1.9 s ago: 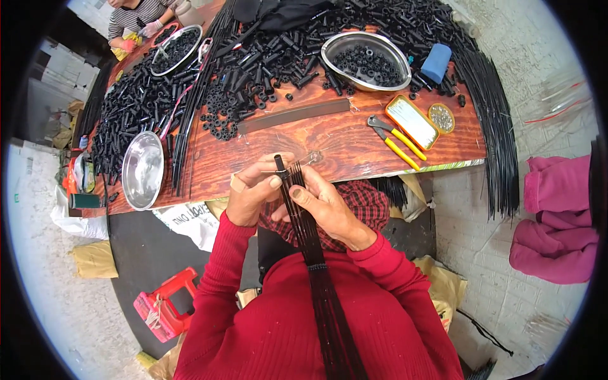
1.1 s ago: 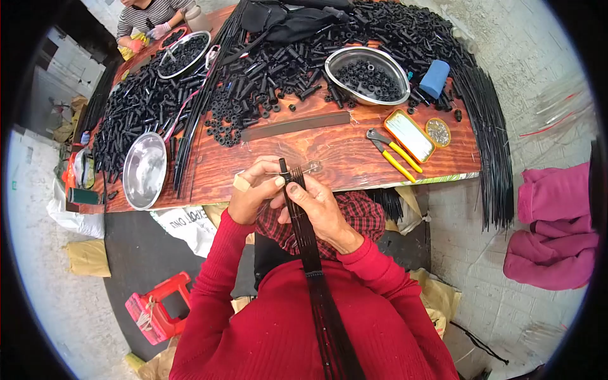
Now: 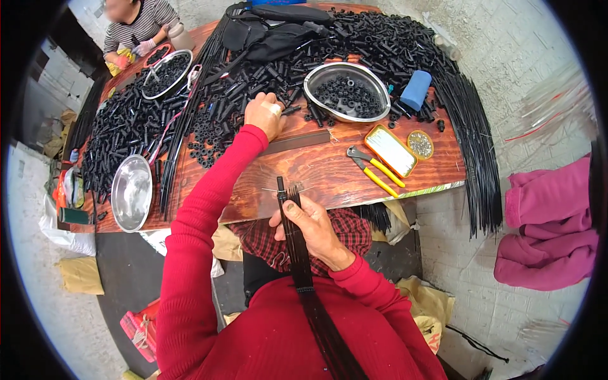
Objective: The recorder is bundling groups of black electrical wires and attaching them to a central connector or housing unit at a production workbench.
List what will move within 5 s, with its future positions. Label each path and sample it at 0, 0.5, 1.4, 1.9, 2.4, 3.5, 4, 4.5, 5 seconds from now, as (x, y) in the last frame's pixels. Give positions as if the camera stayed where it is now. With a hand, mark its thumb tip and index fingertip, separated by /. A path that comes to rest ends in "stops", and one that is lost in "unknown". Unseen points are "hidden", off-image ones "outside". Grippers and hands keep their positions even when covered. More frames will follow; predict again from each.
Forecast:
bundle of thin black rods: (304, 285) (302, 291) (296, 296) stops
black plastic tubular connector: (289, 111) (260, 150) (251, 178) (252, 177) (250, 179) (252, 181) (250, 184) stops
left hand: (282, 117)/(281, 108) (251, 158)/(268, 147) (250, 180)/(268, 168) (248, 180)/(268, 163) (250, 183)/(265, 161) (255, 190)/(264, 164) (252, 194)/(261, 168) (252, 196)/(262, 170) (251, 201)/(260, 170)
right hand: (289, 202)/(278, 206) (280, 205)/(266, 202) (273, 210)/(262, 211) (271, 209)/(260, 209) (270, 208)/(259, 208) (272, 209)/(261, 211) (270, 210)/(260, 216) stops

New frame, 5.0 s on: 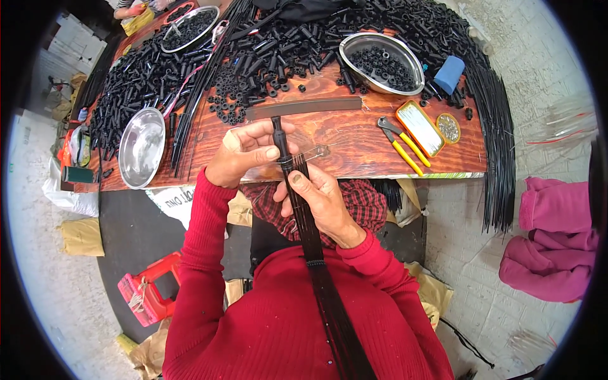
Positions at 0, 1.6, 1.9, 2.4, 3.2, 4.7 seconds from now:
bundle of thin black rods: (314, 262) (312, 264) (308, 264) (308, 265) (312, 265) (287, 154)
black plastic tubular connector: (280, 139) (289, 140) (287, 141) (282, 142) (286, 141) (281, 82)
left hand: (278, 157)/(290, 127) (267, 156)/(276, 135) (268, 161)/(272, 162) (272, 165)/(270, 166) (279, 164)/(273, 163) (287, 109)/(272, 84)
right hand: (296, 172)/(282, 177) (304, 172)/(288, 172) (302, 171)/(287, 171) (295, 174)/(284, 175) (297, 173)/(286, 173) (285, 106)/(291, 86)

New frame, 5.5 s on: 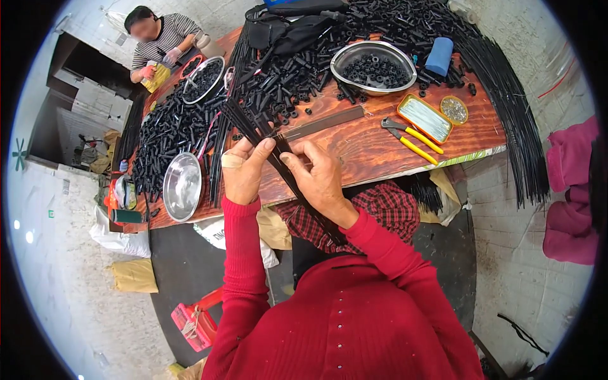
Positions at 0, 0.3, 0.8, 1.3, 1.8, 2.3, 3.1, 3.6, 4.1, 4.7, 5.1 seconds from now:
bundle of thin black rods: (285, 173) (285, 175) (283, 178) (281, 177) (284, 175) (283, 180) (284, 181) (279, 179) stops
black plastic tubular connector: (268, 130) (268, 136) (265, 140) (261, 140) (265, 138) (264, 141) (267, 140) (258, 137) (258, 137) (260, 142) (258, 142)
left hand: (269, 141)/(269, 127) (267, 146)/(267, 131) (264, 150)/(265, 134) (262, 149)/(264, 133) (265, 152)/(266, 134) (263, 153)/(263, 136) (270, 154)/(267, 140) (262, 149)/(259, 134) (261, 153)/(261, 136) stops
right hand: (287, 156)/(292, 150) (283, 158)/(287, 159) (283, 159)/(287, 164) (280, 160)/(291, 163) (283, 159)/(288, 164) (283, 164)/(289, 168) (283, 165)/(290, 167) (288, 168)/(292, 172) (285, 171)/(291, 176) stops

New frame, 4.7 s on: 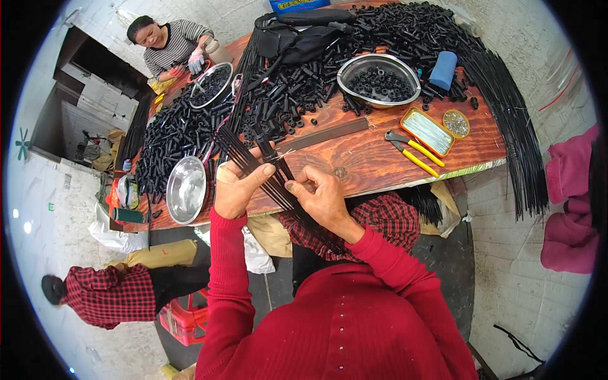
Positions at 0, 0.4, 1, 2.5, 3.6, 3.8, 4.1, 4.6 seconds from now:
right hand: (290, 182)/(298, 189) (291, 182)/(296, 188) (290, 170)/(295, 174) (286, 173)/(298, 177) (295, 172)/(299, 176) (295, 172)/(299, 177) (293, 172)/(301, 176) (289, 180)/(292, 180)

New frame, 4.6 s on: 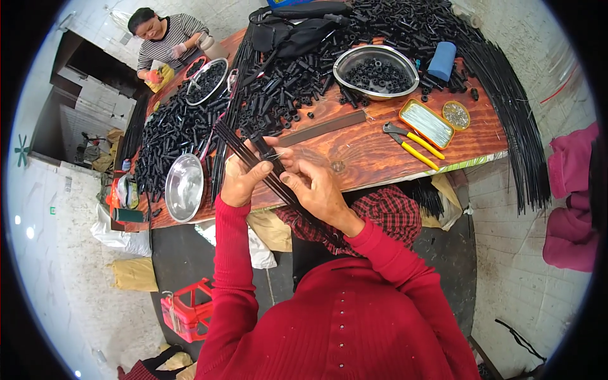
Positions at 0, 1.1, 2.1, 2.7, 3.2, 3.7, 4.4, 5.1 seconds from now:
left hand: (271, 165)/(273, 140) (272, 167)/(271, 138) (284, 167)/(278, 139) (282, 172)/(279, 144) (284, 170)/(283, 142) (284, 173)/(279, 140) (273, 185)/(270, 145) (285, 176)/(279, 142)
right hand: (285, 176)/(288, 175) (285, 175)/(287, 179) (299, 152)/(297, 153) (296, 164)/(299, 165) (287, 178)/(294, 176) (293, 178)/(301, 154) (294, 187)/(286, 172) (310, 174)/(303, 151)

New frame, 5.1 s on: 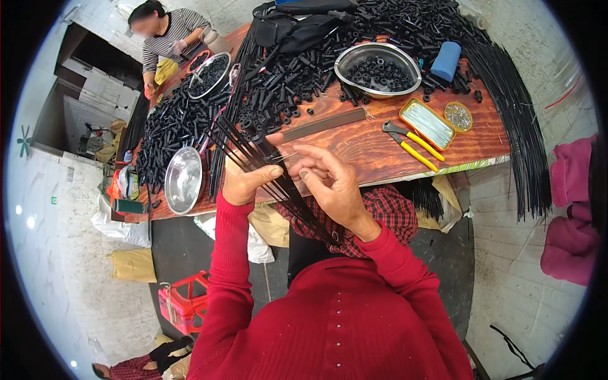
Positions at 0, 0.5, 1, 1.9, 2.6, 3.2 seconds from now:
black plastic tubular connector: (267, 149) (269, 151) (272, 150) (271, 152) (270, 151) (283, 144)
left hand: (280, 172)/(275, 138) (283, 174)/(278, 143) (285, 173)/(281, 143) (287, 179)/(283, 149) (288, 175)/(286, 144) (297, 168)/(292, 136)
right hand: (305, 171)/(298, 148) (302, 160)/(298, 148) (301, 159)/(300, 162) (304, 165)/(301, 161) (302, 185)/(294, 166) (321, 174)/(311, 163)

